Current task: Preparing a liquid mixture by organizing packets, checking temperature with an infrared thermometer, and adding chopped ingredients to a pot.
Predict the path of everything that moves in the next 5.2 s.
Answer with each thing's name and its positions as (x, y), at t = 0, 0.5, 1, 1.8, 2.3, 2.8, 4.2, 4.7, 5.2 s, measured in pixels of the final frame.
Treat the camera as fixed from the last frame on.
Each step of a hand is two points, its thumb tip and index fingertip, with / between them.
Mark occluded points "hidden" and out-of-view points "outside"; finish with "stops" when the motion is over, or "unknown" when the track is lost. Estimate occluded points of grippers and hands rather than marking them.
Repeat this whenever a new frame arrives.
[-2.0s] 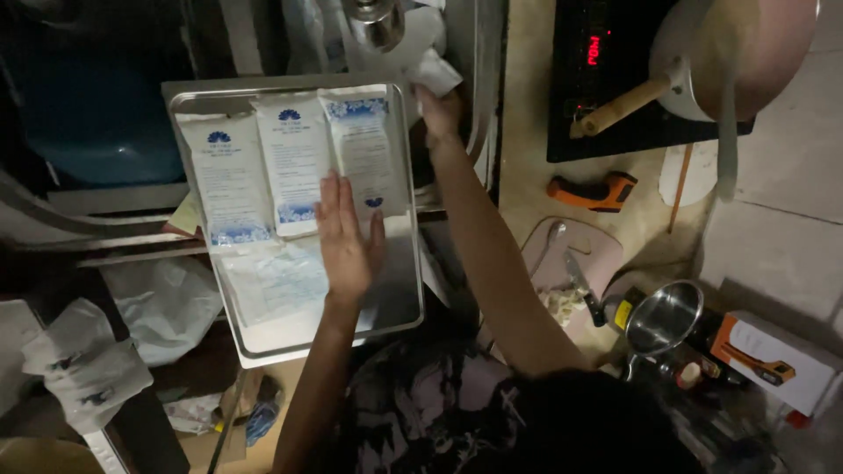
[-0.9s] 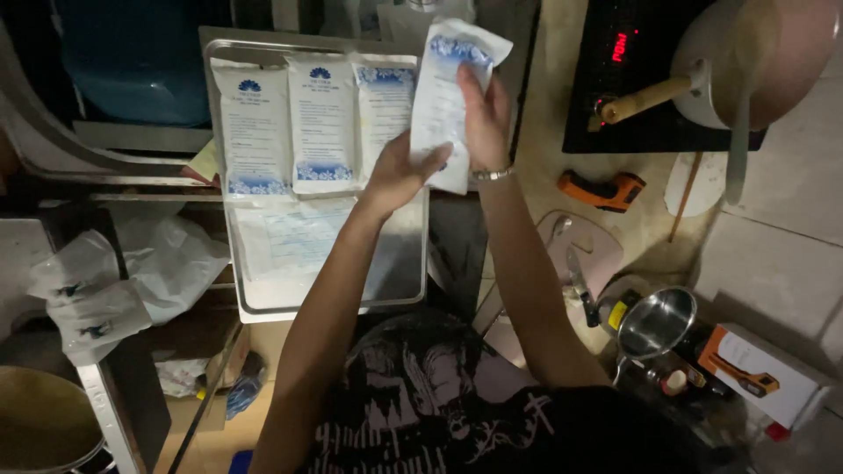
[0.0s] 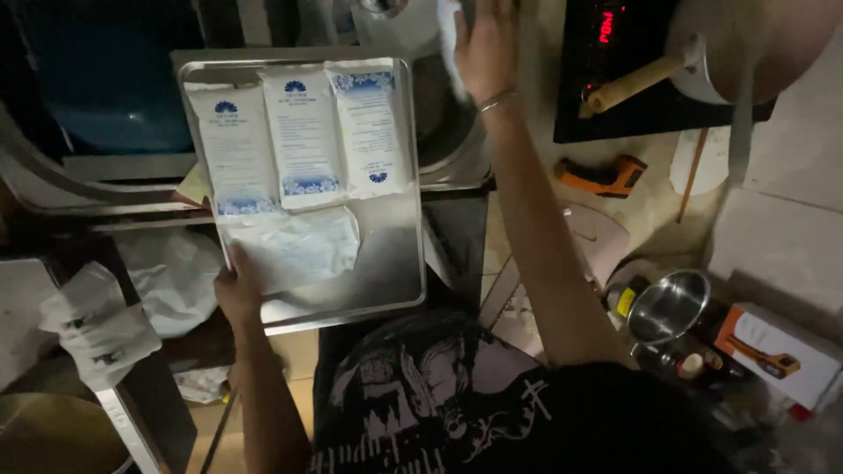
metal tray: (310, 191) (299, 206) (295, 210) (354, 173) stops
white packet with pale blue print: hidden hidden (390, 68) (425, 153) (423, 138) (421, 136) (427, 54) (355, 237) (342, 225)
left hand: (234, 242)/(238, 256) (227, 267)/(245, 290) (223, 273)/(243, 292) (416, 145)/(417, 123) (407, 129)/(411, 115) (411, 134)/(409, 130) (380, 14)/outside (328, 225)/(309, 211) (296, 227)/(264, 221)
right hand: (462, 13)/(469, 6) (379, 109)/(371, 100) (386, 60)/(379, 61) (469, 199)/(478, 177) (439, 105)/(435, 87) (424, 111)/(423, 89) (515, 27)/(485, 18) (481, 60)/(485, 48) (457, 64)/(461, 52)

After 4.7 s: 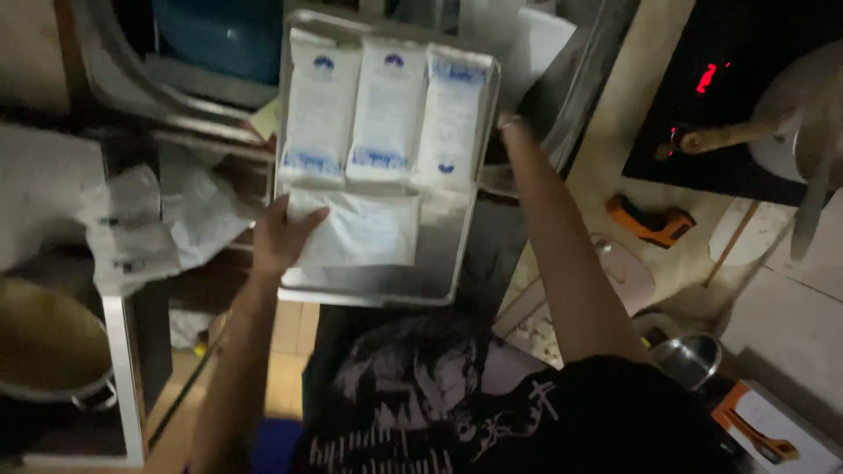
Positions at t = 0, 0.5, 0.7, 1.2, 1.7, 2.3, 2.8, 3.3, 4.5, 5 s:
white packet with pale blue print: (356, 230) (344, 217) (344, 217) (344, 217) (344, 217) (344, 217) (344, 217) hidden hidden hidden
bright blue and white ice pack: hidden hidden hidden hidden (521, 91) (388, 258) (291, 281) (223, 277) (318, 296) (318, 296)
left hand: (331, 216)/(313, 202) (299, 215)/(268, 205) (290, 216)/(262, 201) (284, 211)/(261, 195) (326, 225)/(317, 212) (380, 211)/(382, 174) (301, 239)/(306, 240) (228, 259)/(227, 267) (289, 289)/(252, 249) (299, 264)/(273, 240)
right hand: (491, 73)/(496, 64) (468, 74)/(473, 64) (469, 72)/(472, 64) (473, 84)/(473, 79) (536, 91)/(540, 102) (434, 229)/(454, 189) (381, 211)/(381, 209) (338, 223)/(341, 235) (407, 100)/(403, 86) (449, 134)/(457, 126)

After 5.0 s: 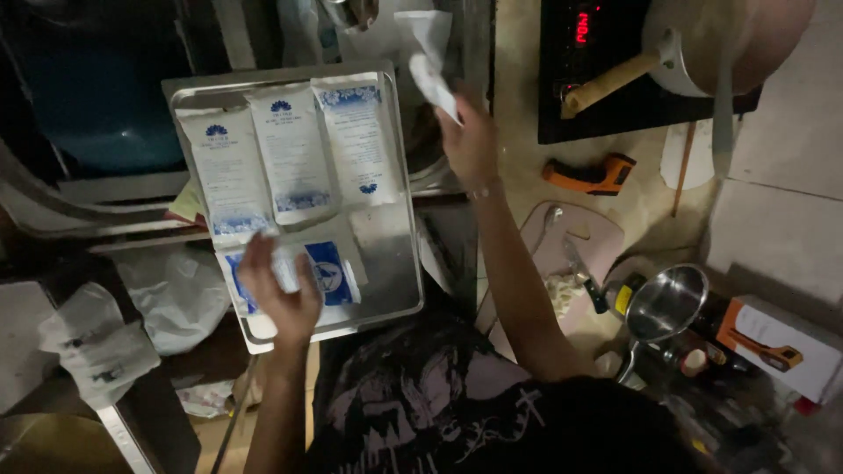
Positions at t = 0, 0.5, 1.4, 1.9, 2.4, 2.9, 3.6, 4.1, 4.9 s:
crumpled white packet: (433, 86) (441, 156) (452, 93) (369, 99) (378, 67) (398, 51) (426, 45) (370, 5) (325, 193)
left hand: (306, 255)/(278, 234) (425, 156)/(416, 131) (435, 98)/(434, 76) (345, 72)/(347, 58) (349, 56)/(340, 35) (361, 12)/(348, 5) outside outside (244, 201)/(250, 208)
right hand: (439, 110)/(446, 100) (462, 188)/(462, 156) (437, 70)/(436, 48) (348, 72)/(347, 41) (361, 91)/(358, 74) (398, 60)/(403, 80) (426, 75)/(425, 68) (445, 55)/(449, 46) (374, 166)/(377, 163)

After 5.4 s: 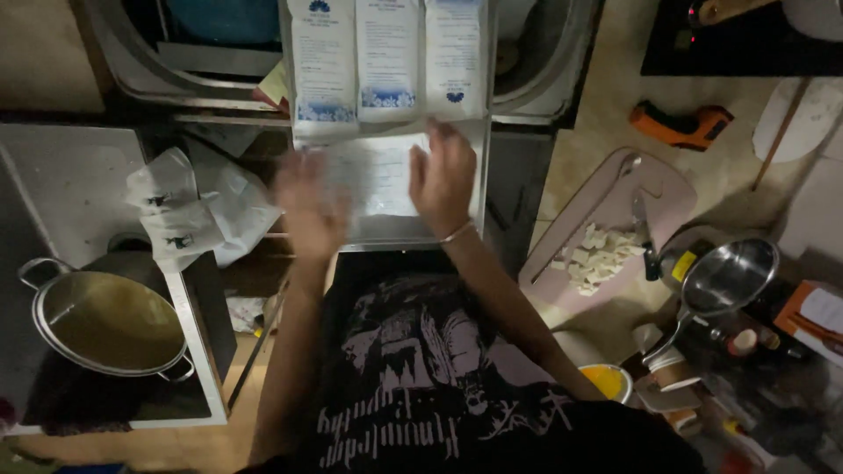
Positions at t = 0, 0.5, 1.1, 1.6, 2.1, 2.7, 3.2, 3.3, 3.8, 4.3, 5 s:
metal tray: (389, 118) (389, 118) (422, 163) (329, 96) (222, 86) outside stops
crumpled white packet: (369, 175) outside stops
orange infrared thermometer: (682, 128) (682, 128) (682, 128) (682, 128) (682, 128) (682, 128) (682, 128) (682, 128) outside outside hidden
left hand: (342, 189)/(313, 158) (340, 198)/(304, 169) (320, 221)/(330, 219) (235, 183)/(227, 167) (118, 184)/(120, 178) (357, 258)/(366, 261) (414, 158)/(412, 150) (433, 139)/(444, 125) (746, 87)/(759, 80) (759, 108)/(762, 93) outside
right hand: (408, 152)/(427, 126) (424, 187)/(439, 149) (505, 202)/(499, 209) (437, 147)/(440, 158) (353, 144)/(353, 143) (495, 261)/(497, 245) (526, 230)/(529, 230) (535, 229)/(541, 223) (742, 95)/(717, 111) (724, 164)/(726, 163) (650, 105)/(661, 94)

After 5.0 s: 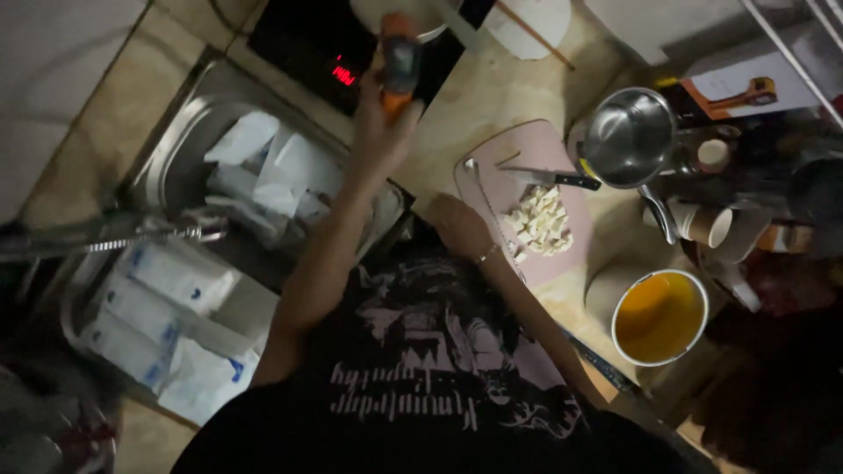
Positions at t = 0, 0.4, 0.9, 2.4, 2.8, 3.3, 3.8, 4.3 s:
orange infrared thermometer: (398, 63) (408, 41) (424, 37) (383, 35) (407, 42) (464, 67) (478, 71) (471, 74)
left hand: (418, 102)/(392, 70) (426, 64)/(404, 48) (441, 60)/(415, 44) (405, 61)/(384, 51) (425, 71)/(408, 55) (478, 97)/(463, 79) (488, 102)/(474, 77) (481, 100)/(466, 84)
right hand: (439, 223)/(435, 209) (439, 227)/(437, 201) (440, 227)/(437, 209) (438, 77)/(433, 89) (466, 92)/(461, 101) (522, 118)/(514, 121) (495, 239)/(502, 230) (495, 241)/(508, 224)

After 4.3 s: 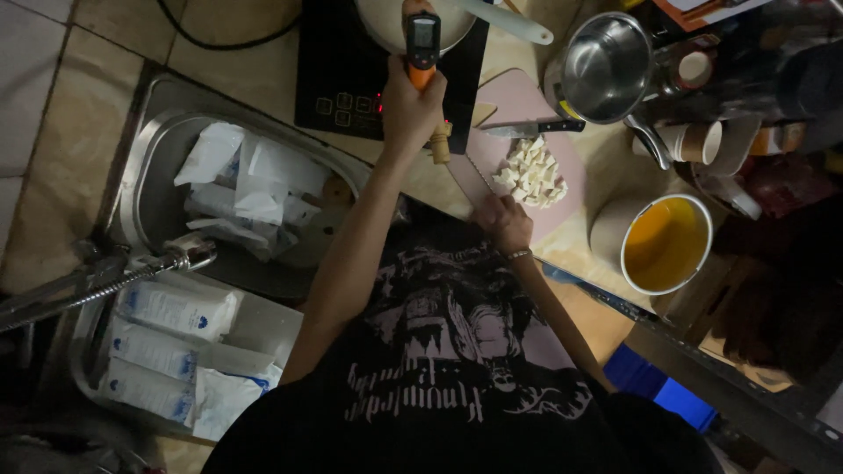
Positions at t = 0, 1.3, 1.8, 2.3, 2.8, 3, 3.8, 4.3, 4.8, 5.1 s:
orange infrared thermometer: (421, 45) (411, 46) (414, 58) (438, 77) (446, 82) (450, 99) (446, 98) (436, 87) (422, 54) (419, 50)
left hand: (438, 71)/(419, 56) (428, 76)/(410, 60) (433, 92)/(416, 78) (459, 116)/(430, 89) (464, 122)/(436, 95) (462, 133)/(439, 112) (459, 135)/(438, 111) (453, 121)/(431, 97) (441, 86)/(420, 71) (438, 83)/(416, 70)
right hand: (479, 214)/(490, 194) (452, 167)/(446, 127) (465, 200)/(457, 184) (464, 215)/(462, 190) (464, 220)/(467, 191) (463, 222)/(459, 195) stops

